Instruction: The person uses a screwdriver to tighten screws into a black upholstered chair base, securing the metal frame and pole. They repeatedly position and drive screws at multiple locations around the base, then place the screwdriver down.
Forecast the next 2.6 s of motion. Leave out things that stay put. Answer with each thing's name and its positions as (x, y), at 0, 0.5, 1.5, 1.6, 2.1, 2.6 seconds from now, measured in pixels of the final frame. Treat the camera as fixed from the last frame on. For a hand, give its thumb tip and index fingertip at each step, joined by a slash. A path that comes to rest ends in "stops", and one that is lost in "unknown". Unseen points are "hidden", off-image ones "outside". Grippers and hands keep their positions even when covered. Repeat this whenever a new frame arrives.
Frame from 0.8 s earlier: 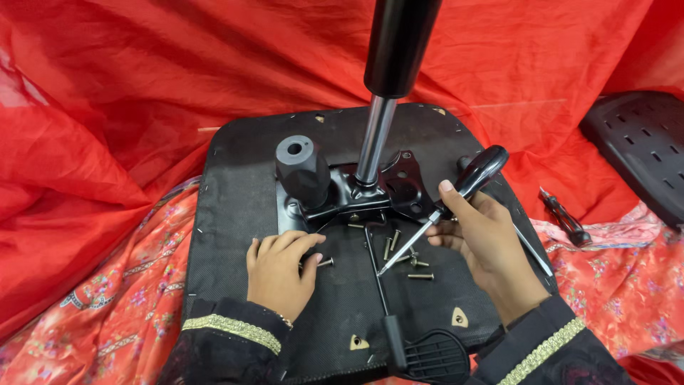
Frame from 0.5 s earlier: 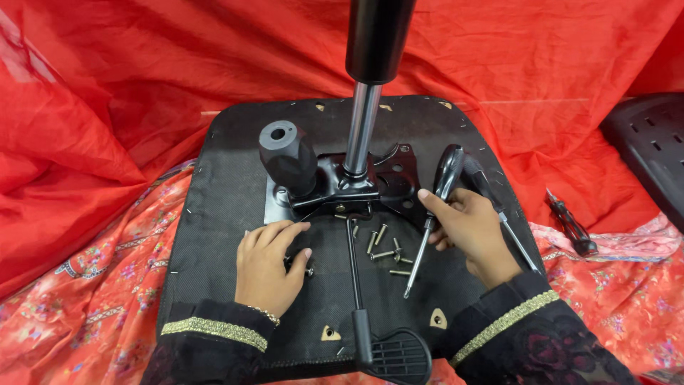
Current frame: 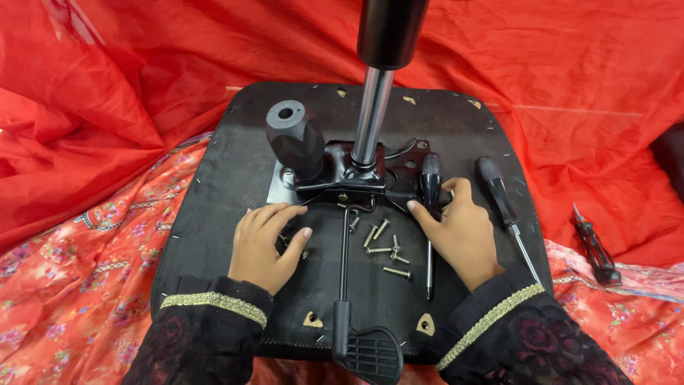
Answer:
left hand: (306, 232)/(301, 209) (299, 222)/(262, 182) (302, 222)/(276, 184) (302, 222)/(277, 186) (303, 222)/(283, 195) (303, 225)/(282, 197)
right hand: (412, 208)/(448, 195) (437, 210)/(452, 194) (409, 217)/(429, 177) (409, 217)/(430, 178) (418, 208)/(442, 170) (435, 202)/(454, 170)

